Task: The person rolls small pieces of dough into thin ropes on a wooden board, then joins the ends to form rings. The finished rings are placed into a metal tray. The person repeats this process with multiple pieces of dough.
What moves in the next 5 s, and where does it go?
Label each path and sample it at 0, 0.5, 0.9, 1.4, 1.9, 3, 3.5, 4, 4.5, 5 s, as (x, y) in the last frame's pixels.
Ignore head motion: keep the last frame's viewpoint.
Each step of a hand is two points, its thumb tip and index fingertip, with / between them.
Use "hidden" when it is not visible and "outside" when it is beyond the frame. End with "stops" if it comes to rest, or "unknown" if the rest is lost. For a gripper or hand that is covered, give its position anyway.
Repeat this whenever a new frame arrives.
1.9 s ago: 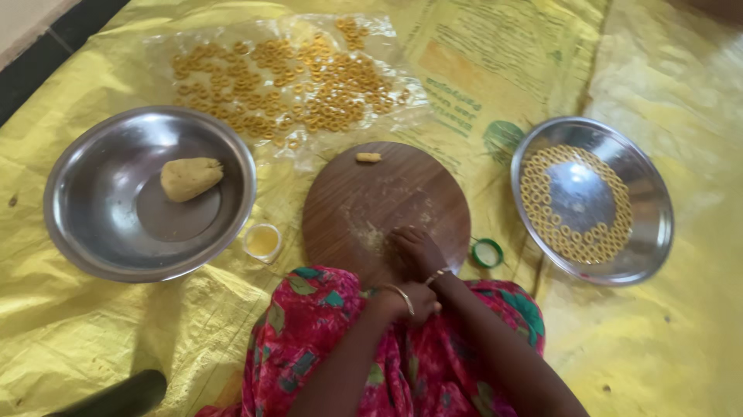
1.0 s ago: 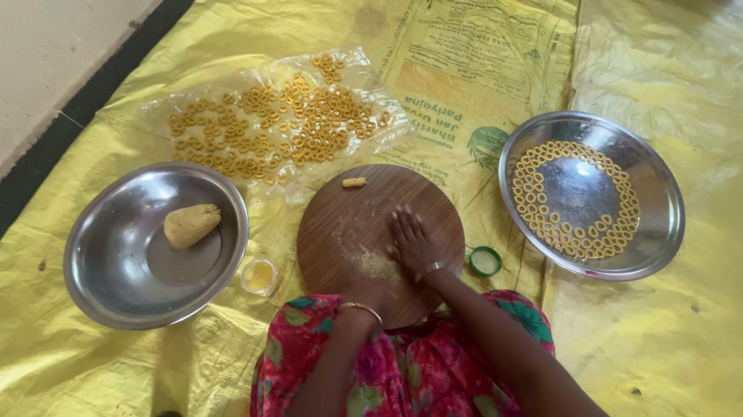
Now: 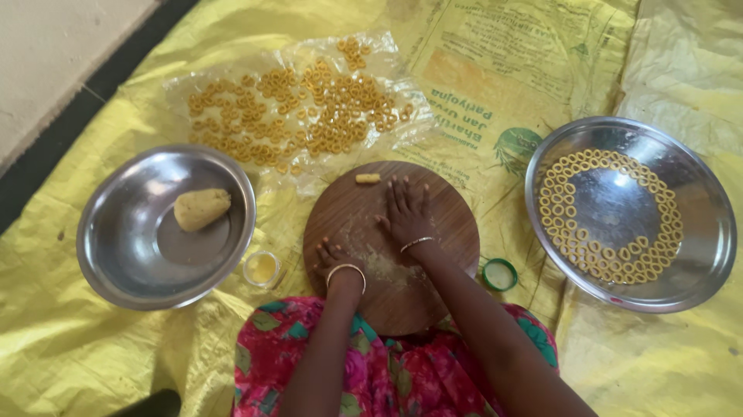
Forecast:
yellow dough piece: hidden hidden hidden (386, 251) (401, 261) (374, 244) (386, 264) (385, 231) (392, 250) (388, 248)
left hand: (354, 265)/(335, 246) (355, 263)/(336, 243) (356, 263)/(335, 243) (355, 267)/(337, 235) (347, 278)/(313, 240) (343, 278)/(310, 238) (343, 281)/(310, 238) (342, 284)/(314, 242) (345, 282)/(313, 239) (344, 278)/(314, 237)
right hand: (377, 218)/(389, 185) (387, 277)/(400, 240) (370, 263)/(383, 226) (385, 275)/(387, 243) (374, 301)/(373, 266) (365, 257)/(374, 223) (378, 295)/(391, 257) (372, 230)/(394, 196) (385, 278)/(406, 237) (380, 276)/(400, 234)

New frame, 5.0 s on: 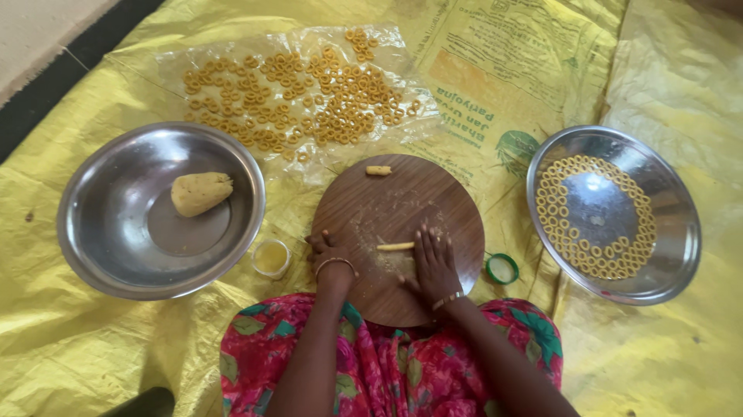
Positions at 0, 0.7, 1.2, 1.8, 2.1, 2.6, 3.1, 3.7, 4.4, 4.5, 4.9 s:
yellow dough piece: (407, 246) (405, 235) (408, 245) (409, 258) (395, 226) (408, 255) (399, 231) (390, 224) (397, 252) (395, 253) (411, 229)
left hand: (357, 276)/(325, 233) (360, 279)/(326, 234) (361, 279)/(327, 234) (360, 277)/(326, 233) (361, 275)/(328, 234) (352, 250)/(343, 235) (350, 222)/(327, 218) (339, 219)/(317, 220) (340, 216)/(318, 217) (341, 220)/(319, 217) (343, 230)/(321, 217)
right hand: (399, 274)/(420, 231) (381, 252)/(399, 211) (376, 273)/(389, 233) (379, 307)/(387, 266) (353, 237)/(364, 200) (369, 296)/(370, 261) (348, 253)/(348, 222) (344, 237)/(340, 207) (396, 265)/(392, 241) (412, 254)/(415, 236) (442, 237)/(440, 230)

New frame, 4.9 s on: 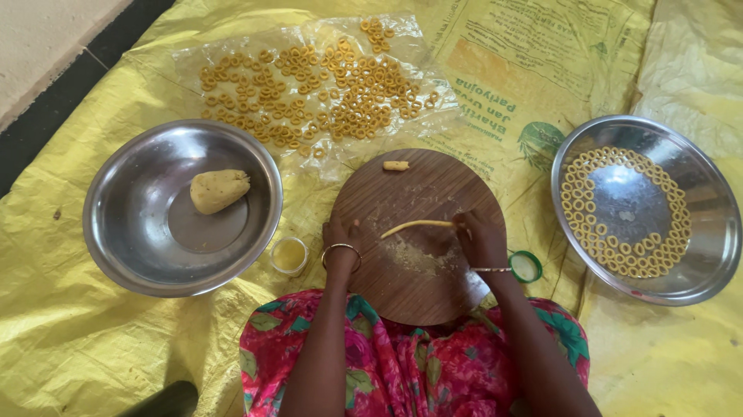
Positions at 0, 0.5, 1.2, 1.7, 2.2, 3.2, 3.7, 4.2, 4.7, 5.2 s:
right hand: (457, 230)/(454, 223) (401, 241)/(408, 207) (384, 231)/(392, 199) (375, 247)/(381, 215) (369, 262)/(375, 228) (369, 246)/(377, 214) (371, 238)/(382, 208) (376, 226)/(389, 196) (383, 227)/(397, 198) (388, 236)/(402, 207)

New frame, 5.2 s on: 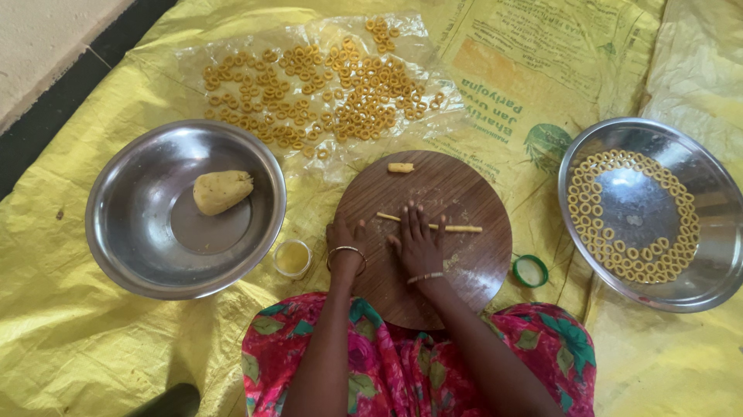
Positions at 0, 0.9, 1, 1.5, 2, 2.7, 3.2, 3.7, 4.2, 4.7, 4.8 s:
yellow dough piece: (428, 226) (431, 240) (433, 235) (435, 239) (436, 242) (441, 233) (442, 237) (442, 245) (443, 247) (444, 242) (441, 252)
left hand: (362, 223)/(338, 212) (361, 223)/(338, 212) (362, 222)/(338, 211) (361, 223)/(337, 212) (361, 223)/(337, 212) (361, 224)/(337, 213) (361, 224)/(338, 213) (361, 226)/(337, 214) (361, 225)/(335, 214) (368, 226)/(345, 205) (380, 232)/(361, 206)
right hand: (390, 236)/(405, 207) (399, 267)/(415, 236) (402, 262)/(418, 232) (407, 267)/(422, 235) (414, 272)/(430, 240) (423, 250)/(441, 222) (428, 260)/(445, 231) (430, 271)/(450, 242) (432, 276)/(453, 246) (434, 269)/(456, 238) (442, 277)/(458, 248)

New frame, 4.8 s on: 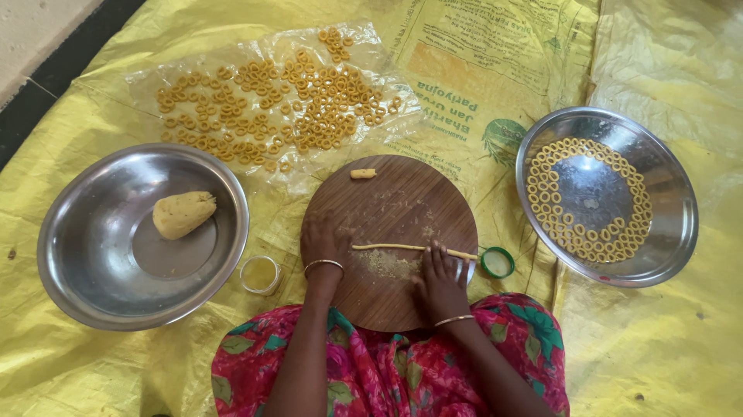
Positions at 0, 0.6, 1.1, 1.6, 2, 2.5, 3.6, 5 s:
yellow dough piece: (414, 248) (414, 246) (380, 237) (379, 228) (387, 234) (391, 238) (393, 243) (391, 227)
left hand: (352, 234)/(331, 210) (360, 248)/(359, 239) (327, 244)/(322, 233) (324, 240)/(318, 226) (328, 235)/(319, 221) stops
right hand: (417, 272)/(430, 243) (460, 256)/(463, 247) (433, 238)/(430, 221) (383, 243)/(395, 211) (385, 249)/(399, 217) (391, 257)/(405, 226) (402, 267)/(416, 234) (410, 236)/(422, 206)

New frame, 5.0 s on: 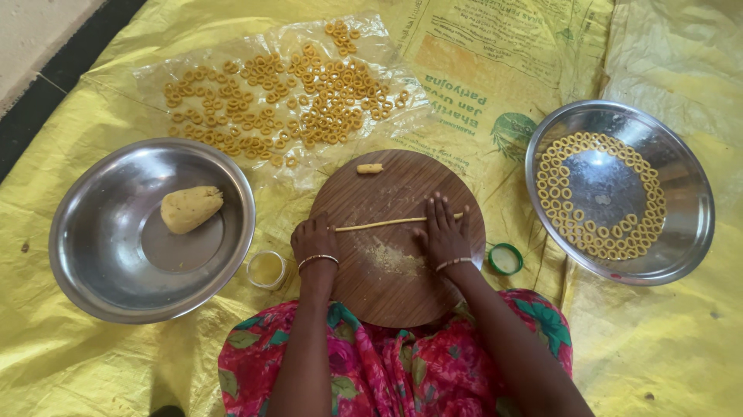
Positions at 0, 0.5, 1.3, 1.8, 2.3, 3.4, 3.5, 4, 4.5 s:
yellow dough piece: (398, 221) (401, 222) (405, 223) (410, 222) (378, 231) (385, 225) stops
left hand: (333, 227)/(325, 213) (335, 228)/(325, 215) (337, 233)/(336, 223) (343, 232)/(344, 225) (313, 226)/(310, 223) (320, 220)/(316, 210) stops
right hand: (417, 230)/(429, 201) (424, 222)/(438, 192) (462, 229)/(466, 220) (464, 224)/(467, 216) (438, 229)/(438, 215) (395, 240)/(417, 209) (398, 263)/(423, 230) (401, 261)/(425, 226) (404, 250)/(427, 215)

